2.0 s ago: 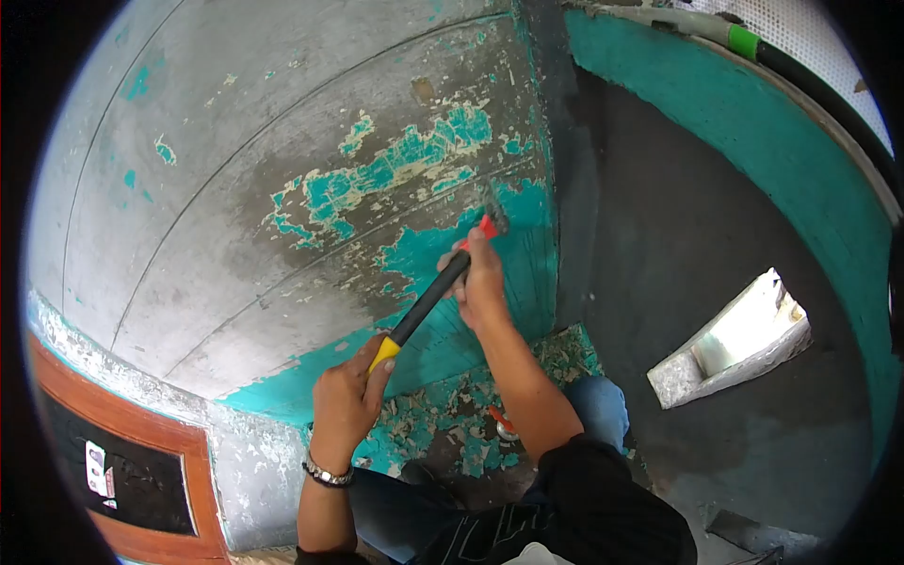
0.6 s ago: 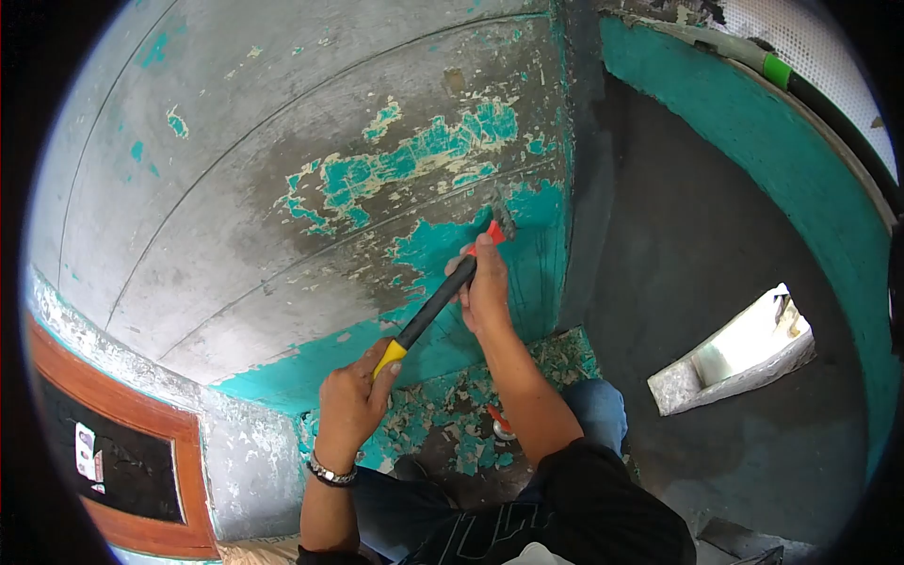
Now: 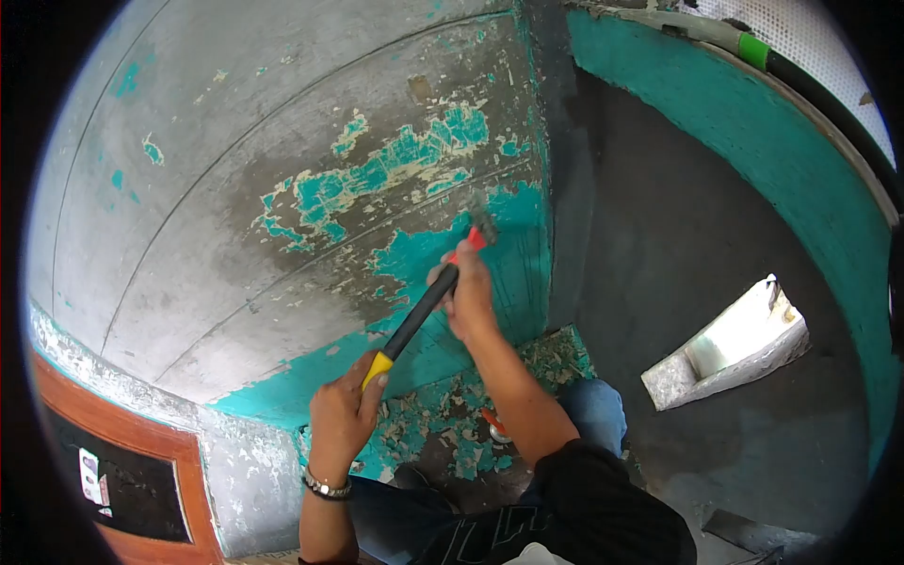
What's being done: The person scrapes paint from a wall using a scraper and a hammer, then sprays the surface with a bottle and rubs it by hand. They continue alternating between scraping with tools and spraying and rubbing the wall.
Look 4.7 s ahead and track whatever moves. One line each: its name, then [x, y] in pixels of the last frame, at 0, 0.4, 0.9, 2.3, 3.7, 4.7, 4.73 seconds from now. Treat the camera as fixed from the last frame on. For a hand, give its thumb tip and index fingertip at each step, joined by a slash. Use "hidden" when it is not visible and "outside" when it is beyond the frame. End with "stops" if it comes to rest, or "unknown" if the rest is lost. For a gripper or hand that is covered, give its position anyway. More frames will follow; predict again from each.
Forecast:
long paint scraper with yellow, black and red handle: [429, 301] [459, 300] [455, 287] [465, 277] [454, 294] [432, 296] [437, 295]
left hand: [384, 376]/[374, 353] [419, 376]/[412, 347] [406, 357]/[399, 330] [409, 337]/[403, 307] [415, 364]/[410, 342] [385, 362]/[384, 343] [389, 362]/[388, 342]
right hand: [469, 237]/[446, 256] [501, 230]/[477, 247] [504, 221]/[477, 237] [516, 213]/[493, 234] [488, 221]/[477, 242] [466, 227]/[457, 246] [470, 226]/[460, 245]

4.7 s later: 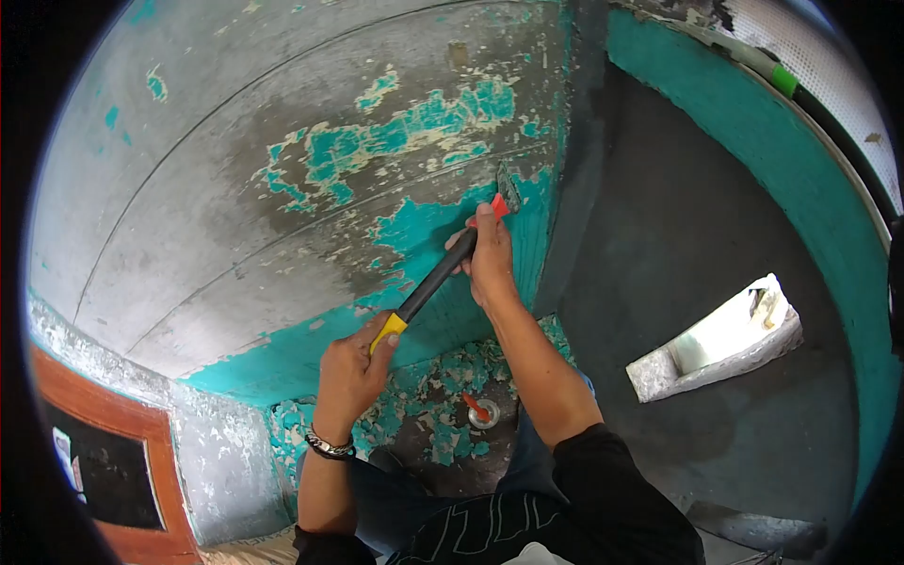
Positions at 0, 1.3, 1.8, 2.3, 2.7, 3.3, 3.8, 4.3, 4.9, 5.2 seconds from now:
long paint scraper with yellow, black and red handle: [444, 268] [475, 269] [491, 271] [457, 229] [487, 272] [471, 260] [476, 261] [476, 254] [454, 251] [451, 229]
left hand: [390, 336]/[388, 315] [429, 335]/[422, 317] [449, 333]/[441, 315] [398, 266]/[398, 229] [449, 334]/[441, 309] [427, 310]/[418, 278] [432, 318]/[423, 290] [432, 300]/[422, 273] [397, 288]/[386, 272] [382, 266]/[371, 259]
right hand: [483, 201]/[468, 221] [513, 207]/[497, 227] [523, 206]/[506, 225] [520, 190]/[493, 204] [528, 207]/[510, 223] [517, 203]/[501, 220] [523, 197]/[504, 216] [521, 197]/[502, 219] [445, 251]/[449, 235] [422, 215]/[456, 221]

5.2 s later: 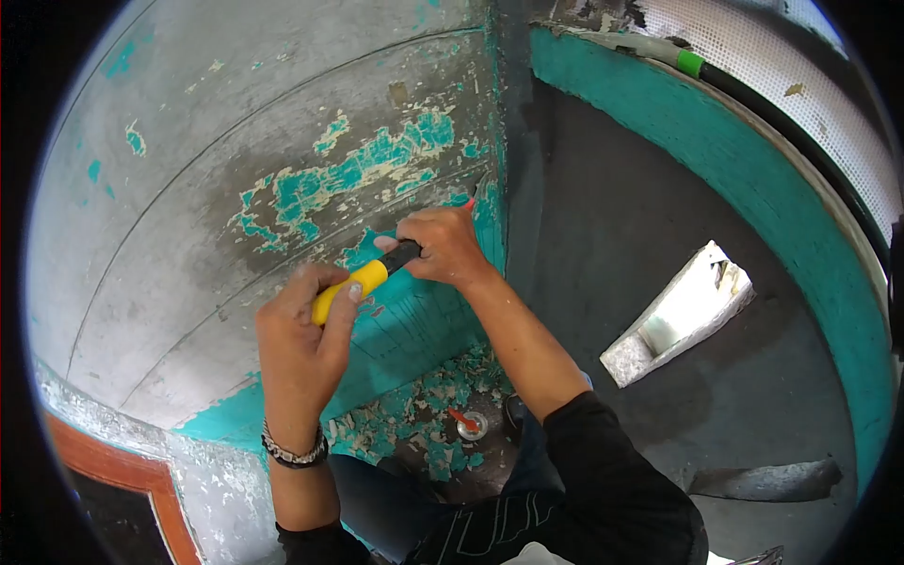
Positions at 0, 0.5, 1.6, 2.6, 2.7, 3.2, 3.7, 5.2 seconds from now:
long paint scraper with yellow, black and red handle: [408, 250] [432, 254] [423, 266] [430, 260] [430, 256] [427, 269] [421, 262] [420, 274]
left hand: [353, 288]/[342, 283] [393, 293]/[381, 290] [370, 296]/[363, 296] [385, 284]/[375, 285] [384, 284]/[374, 285] [381, 299]/[371, 303] [367, 287]/[359, 291] [369, 312]/[363, 314]
right hand: [382, 242]/[413, 243] [397, 242]/[427, 247] [401, 253]/[428, 259] [409, 244]/[428, 251] [408, 244]/[428, 249] [411, 265]/[419, 259] [408, 262]/[413, 253] [403, 264]/[427, 265]

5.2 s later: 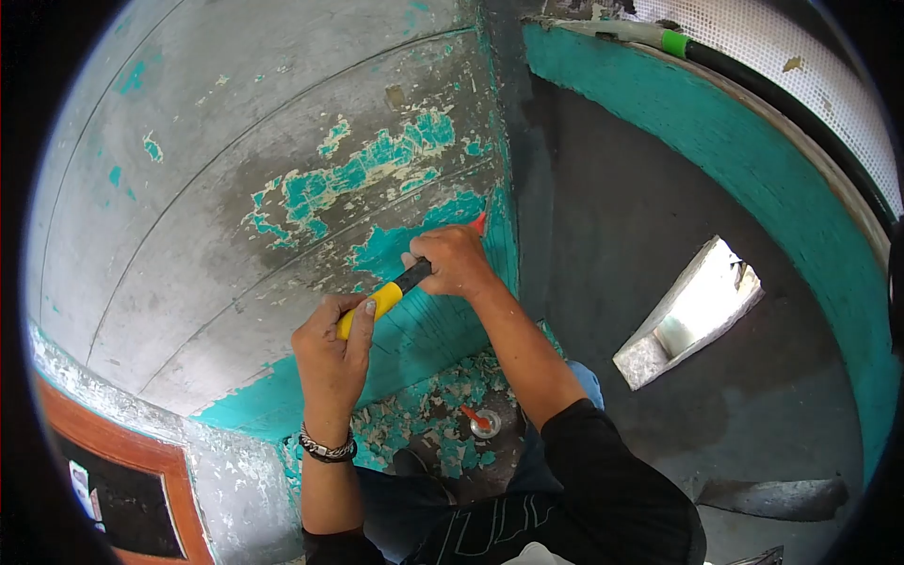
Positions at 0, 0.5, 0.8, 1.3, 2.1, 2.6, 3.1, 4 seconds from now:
long paint scraper with yellow, black and red handle: [420, 270] [427, 268] [430, 264] [427, 273] [434, 282] [438, 287] [455, 301] [538, 305]
left hand: [366, 305]/[361, 307] [373, 298]/[367, 300] [387, 300]/[374, 291] [377, 294]/[370, 298] [393, 316]/[384, 315] [403, 322]/[392, 319] [422, 353]/[420, 352] [414, 426]/[398, 394]
right hand: [407, 260]/[429, 261] [418, 258]/[435, 257] [412, 248]/[432, 258] [413, 260]/[434, 265] [425, 272]/[436, 270] [427, 276]/[446, 278] [479, 295]/[470, 260] [532, 278]/[530, 272]

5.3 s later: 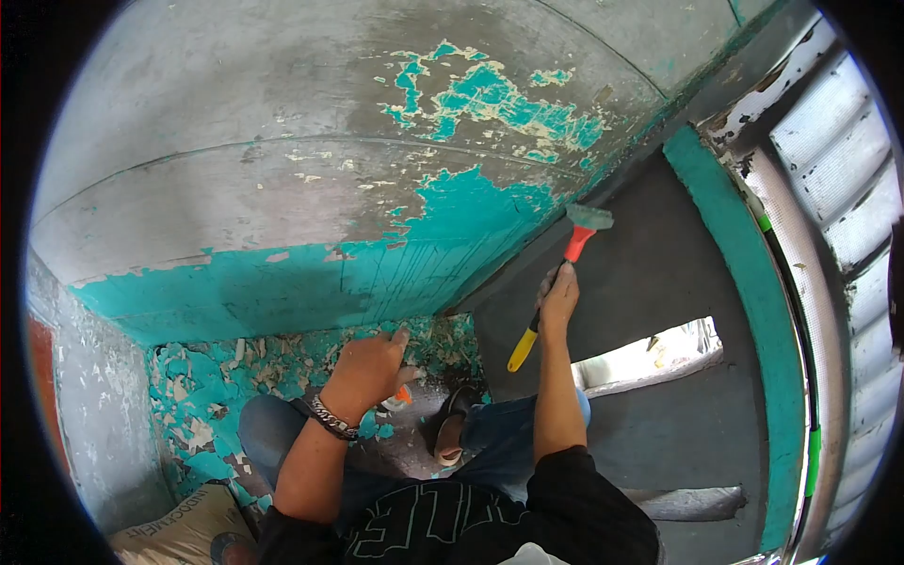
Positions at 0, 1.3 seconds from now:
long paint scraper with yellow, black and red handle: [555, 287] [550, 309]
left hand: [412, 374]/[401, 331] [511, 391]/[502, 345]
right hand: [566, 264]/[548, 276] [566, 301]/[596, 280]

